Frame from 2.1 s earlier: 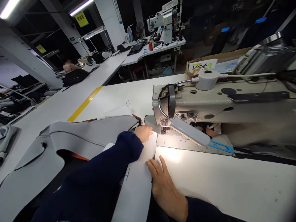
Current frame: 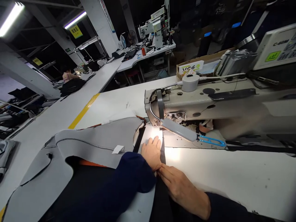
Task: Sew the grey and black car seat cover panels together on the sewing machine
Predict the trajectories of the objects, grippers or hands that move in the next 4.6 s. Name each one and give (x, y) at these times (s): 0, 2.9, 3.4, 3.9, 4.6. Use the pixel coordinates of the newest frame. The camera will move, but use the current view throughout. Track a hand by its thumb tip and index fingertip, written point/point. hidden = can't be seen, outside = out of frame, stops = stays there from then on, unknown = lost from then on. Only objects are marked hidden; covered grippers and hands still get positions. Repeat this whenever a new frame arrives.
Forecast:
grey and black car seat cover: (90, 171) (98, 172) stops
black elastic strap: hidden outside (179, 173) (172, 167) (172, 155)
right hand: (165, 178)/(156, 175) (275, 170)/(271, 167) (199, 210)/(190, 210) (174, 163)/(183, 175) (177, 158)/(174, 157)

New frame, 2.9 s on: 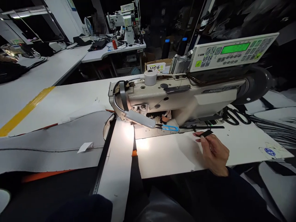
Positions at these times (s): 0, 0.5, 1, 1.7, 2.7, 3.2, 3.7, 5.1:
grey and black car seat cover: (60, 176) (60, 176) (60, 176) (60, 176) (47, 183) (46, 183) (52, 182) (49, 182)
black elastic strap: (206, 133) (141, 158) (137, 156) (137, 144) (128, 126) (124, 123) (119, 120) hidden
right hand: (199, 140)/(197, 139) (157, 184)/(150, 187) (139, 152)/(147, 161) (141, 146)/(139, 147) (137, 157)/(126, 159) (134, 155)/(132, 162) (140, 159)/(139, 160) (122, 173)/(114, 164)

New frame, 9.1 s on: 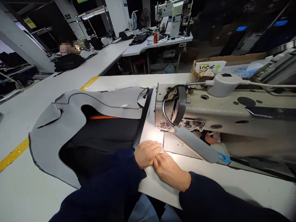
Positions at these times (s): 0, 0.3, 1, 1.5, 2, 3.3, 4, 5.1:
grey and black car seat cover: (102, 131) (103, 129) (107, 122) (103, 121) (101, 127) (101, 127) (101, 127) (101, 122)
black elastic strap: (266, 172) (266, 172) (266, 172) (266, 172) (282, 177) (179, 183) (177, 174) (161, 130)
left hand: (156, 153)/(163, 151) (156, 155)/(164, 151) (158, 140)/(160, 142) (157, 140)/(163, 140) (160, 161)/(171, 161) (186, 179)/(186, 179) (174, 173)/(175, 179) (157, 129)/(157, 130)
right hand: (157, 163)/(155, 164) (151, 172)/(150, 165) (151, 154)/(152, 150) (233, 180)/(226, 172) (267, 178)/(252, 167) (187, 187)/(185, 191) (183, 180)/(180, 175) (157, 150)/(159, 148)

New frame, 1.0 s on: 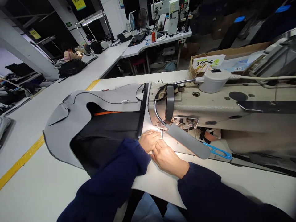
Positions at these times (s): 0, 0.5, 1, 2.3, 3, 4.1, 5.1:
grey and black car seat cover: (106, 123) (103, 123) (101, 128) (101, 128) (101, 128) (101, 124) (101, 125)
black elastic strap: (266, 166) (266, 166) (287, 172) (177, 180) (174, 171) (160, 129) hidden
left hand: (157, 138)/(160, 140) (156, 139)/(162, 139) (159, 160)/(169, 159) (182, 176)/(184, 176) (172, 171)/(174, 177) (156, 128)/(156, 129) (152, 130)/(157, 125)
right hand: (151, 153)/(152, 149) (233, 177)/(225, 169) (271, 174)/(255, 163) (185, 185)/(183, 188) (180, 178)/(177, 173) (156, 148)/(158, 147) (159, 147)/(159, 143)

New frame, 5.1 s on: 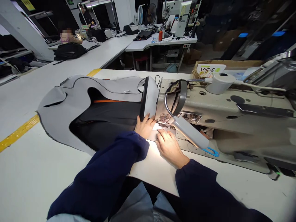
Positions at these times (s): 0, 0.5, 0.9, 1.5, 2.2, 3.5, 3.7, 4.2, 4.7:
grey and black car seat cover: (102, 113) (100, 112) (99, 112) (83, 116) (44, 169) (80, 142) (80, 142) (89, 144) (88, 149)
left hand: (152, 125)/(157, 120) (152, 123)/(157, 118) (144, 109)/(140, 101) (118, 116)/(119, 116) (118, 157)/(122, 144) (150, 133)/(153, 126) (154, 132)/(152, 130) (155, 131)/(152, 130) (153, 129)/(151, 129)
right hand: (157, 141)/(157, 137) (160, 141)/(157, 138) (160, 141)/(158, 140) (166, 159)/(160, 155) (127, 155)/(128, 154) (169, 156)/(159, 148) (166, 149)/(162, 139) (146, 148)/(143, 145) (156, 143)/(154, 133)

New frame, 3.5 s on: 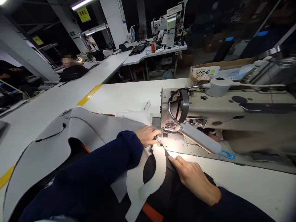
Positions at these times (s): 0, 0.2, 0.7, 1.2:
grey and black car seat cover: (90, 160) (90, 160) (99, 161) (99, 167)
right hand: (182, 165)/(169, 158) (177, 158)/(172, 147) (157, 159)/(153, 156) (166, 152)/(162, 142)

